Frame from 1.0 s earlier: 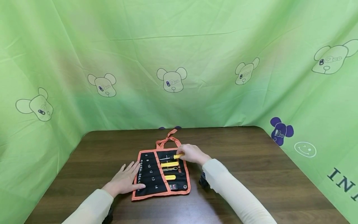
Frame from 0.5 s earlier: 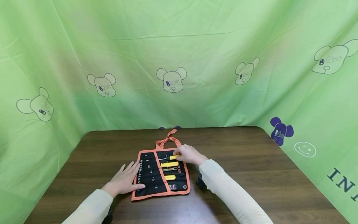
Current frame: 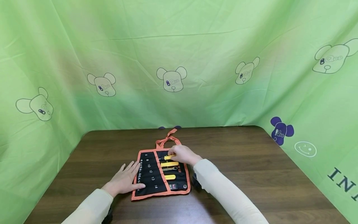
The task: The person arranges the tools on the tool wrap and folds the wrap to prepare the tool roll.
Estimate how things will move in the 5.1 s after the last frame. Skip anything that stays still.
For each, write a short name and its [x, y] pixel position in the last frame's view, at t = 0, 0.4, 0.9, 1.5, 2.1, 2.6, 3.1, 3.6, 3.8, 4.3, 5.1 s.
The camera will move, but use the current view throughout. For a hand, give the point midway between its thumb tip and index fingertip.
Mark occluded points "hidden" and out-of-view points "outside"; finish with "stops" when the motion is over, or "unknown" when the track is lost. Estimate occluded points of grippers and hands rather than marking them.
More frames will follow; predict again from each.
black tool wrap with orange trim: [161, 174] [161, 174] [161, 174] [161, 174] [161, 174] [161, 174] [161, 174] [161, 172] [161, 168] [161, 165] [161, 165]
right hand: [179, 157] [176, 158] [176, 157] [174, 158] [177, 155] [183, 175] [194, 193] [197, 187] [196, 182] [194, 167] [189, 168]

